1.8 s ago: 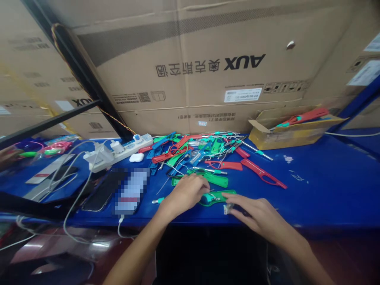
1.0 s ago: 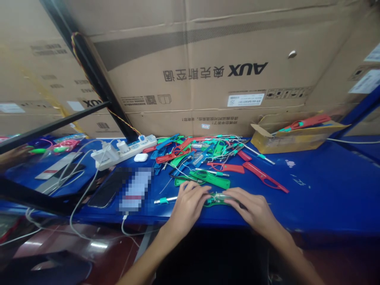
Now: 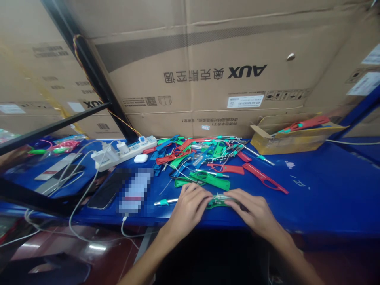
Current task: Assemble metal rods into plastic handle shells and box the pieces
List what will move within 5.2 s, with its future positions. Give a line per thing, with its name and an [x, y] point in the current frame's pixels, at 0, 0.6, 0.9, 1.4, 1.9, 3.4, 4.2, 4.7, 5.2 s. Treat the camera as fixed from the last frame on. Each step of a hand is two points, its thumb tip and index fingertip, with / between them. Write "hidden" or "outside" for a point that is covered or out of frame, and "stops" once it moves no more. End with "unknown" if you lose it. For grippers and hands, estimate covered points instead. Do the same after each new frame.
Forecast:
metal rod with teal collar: [167, 202] [167, 202] [167, 201] [167, 201] [167, 202] [167, 202] [167, 202] [179, 198] [178, 199]
left hand: [211, 198]/[214, 200] [211, 199]/[214, 201] [211, 199]/[214, 201] [212, 201]/[215, 203] [211, 201]/[214, 203] [213, 202]/[216, 202] [213, 203]/[215, 200] [195, 201]/[196, 196] [197, 201]/[197, 201]

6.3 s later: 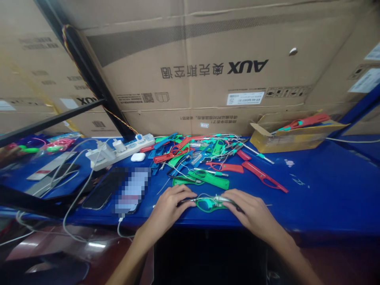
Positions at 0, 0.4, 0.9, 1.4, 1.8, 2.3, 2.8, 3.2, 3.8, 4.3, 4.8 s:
left hand: [196, 204]/[198, 198] [192, 203]/[200, 200] [194, 203]/[199, 199] [194, 201]/[198, 197] [195, 200]/[199, 199] [193, 201]/[195, 201] [193, 201]/[193, 203] [193, 202]/[192, 204] [193, 202]/[195, 203] [195, 202]/[195, 204] [194, 203]/[202, 197]

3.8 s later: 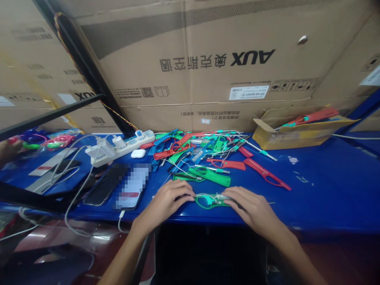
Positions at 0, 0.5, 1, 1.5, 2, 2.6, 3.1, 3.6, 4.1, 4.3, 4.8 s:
metal rod with teal collar: [173, 197] [174, 198] [173, 198] [169, 199] [169, 198] [169, 198] [167, 200] [167, 202] [167, 203] stops
left hand: [194, 199]/[195, 200] [195, 199]/[195, 200] [195, 200]/[203, 194] [192, 197]/[202, 198] [192, 196]/[202, 199] [191, 197]/[204, 198] [191, 198]/[205, 197] [194, 200]/[203, 196] [193, 199]/[202, 199] stops
right hand: [228, 201]/[222, 197] [228, 201]/[222, 197] [229, 201]/[222, 195] [229, 201]/[222, 195] [233, 197]/[224, 194] [232, 201]/[222, 195] [210, 203]/[207, 196] [206, 204]/[210, 196] [208, 203]/[208, 197] [207, 203]/[207, 197] [207, 201]/[212, 198]

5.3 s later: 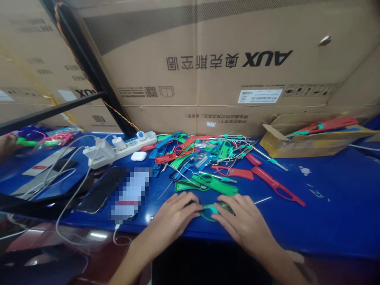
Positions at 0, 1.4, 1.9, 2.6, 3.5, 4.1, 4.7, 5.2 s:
green handle shell with teal trigger: [214, 210] [213, 206] [213, 206] [214, 207] [215, 206] [216, 207] [221, 205] [220, 206]
left hand: [197, 213]/[205, 210] [207, 209]/[208, 203] [208, 209]/[208, 203] [207, 209]/[202, 206] [208, 206]/[208, 204] [209, 204]/[208, 206] [209, 204]/[208, 206] [210, 205]/[207, 203]
right hand: [216, 214]/[215, 207] [218, 211]/[214, 205] [219, 210]/[214, 205] [217, 210]/[216, 205] [216, 211]/[216, 205] [215, 211]/[215, 207] [231, 194]/[225, 188] [226, 185]/[226, 188]

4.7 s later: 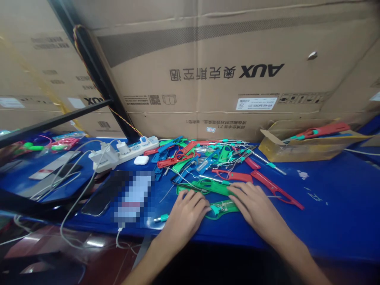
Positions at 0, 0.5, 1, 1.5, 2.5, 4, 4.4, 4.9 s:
metal rod with teal collar: [166, 218] [165, 218] [164, 218] [165, 218] [165, 218] [169, 212] [172, 200] [171, 201]
green handle cover shell: [217, 188] [214, 184] [216, 196] [221, 206] [220, 207] [224, 209] [228, 210] [228, 210]
left hand: [209, 207]/[208, 209] [210, 208]/[208, 206] [200, 201]/[206, 193] [200, 206]/[201, 203] [198, 211]/[200, 208] [201, 210]/[215, 204] [209, 208]/[220, 202] [208, 214]/[215, 198]
right hand: [230, 197]/[224, 191] [226, 189]/[226, 192] [240, 198]/[227, 193] [239, 210]/[231, 196] [237, 212]/[226, 200] [242, 213]/[233, 204] [245, 215]/[233, 206] [240, 219]/[231, 207]

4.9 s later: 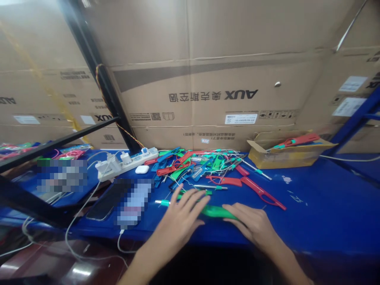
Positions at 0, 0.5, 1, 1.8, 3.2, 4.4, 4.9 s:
green handle shell with teal trigger: [217, 213] [216, 214] [218, 216] [221, 215] [217, 218] [220, 220] [221, 220]
metal rod with teal collar: [169, 203] [178, 208] [175, 209] [172, 207] [173, 215] [172, 219] [172, 219]
green handle cover shell: [218, 211] [217, 212] [219, 214] [221, 212] [218, 216] [223, 218] [223, 218]
left hand: [202, 214]/[207, 200] [187, 211]/[190, 206] [197, 214]/[199, 207] [203, 211]/[206, 208] [218, 228]/[213, 210] [220, 229]/[216, 211] [218, 229]/[216, 214]
right hand: [229, 219]/[222, 209] [231, 220]/[224, 210] [231, 222]/[224, 212] [233, 221]/[226, 210] [229, 215]/[225, 213] [303, 200]/[307, 202] [305, 202]/[309, 203]

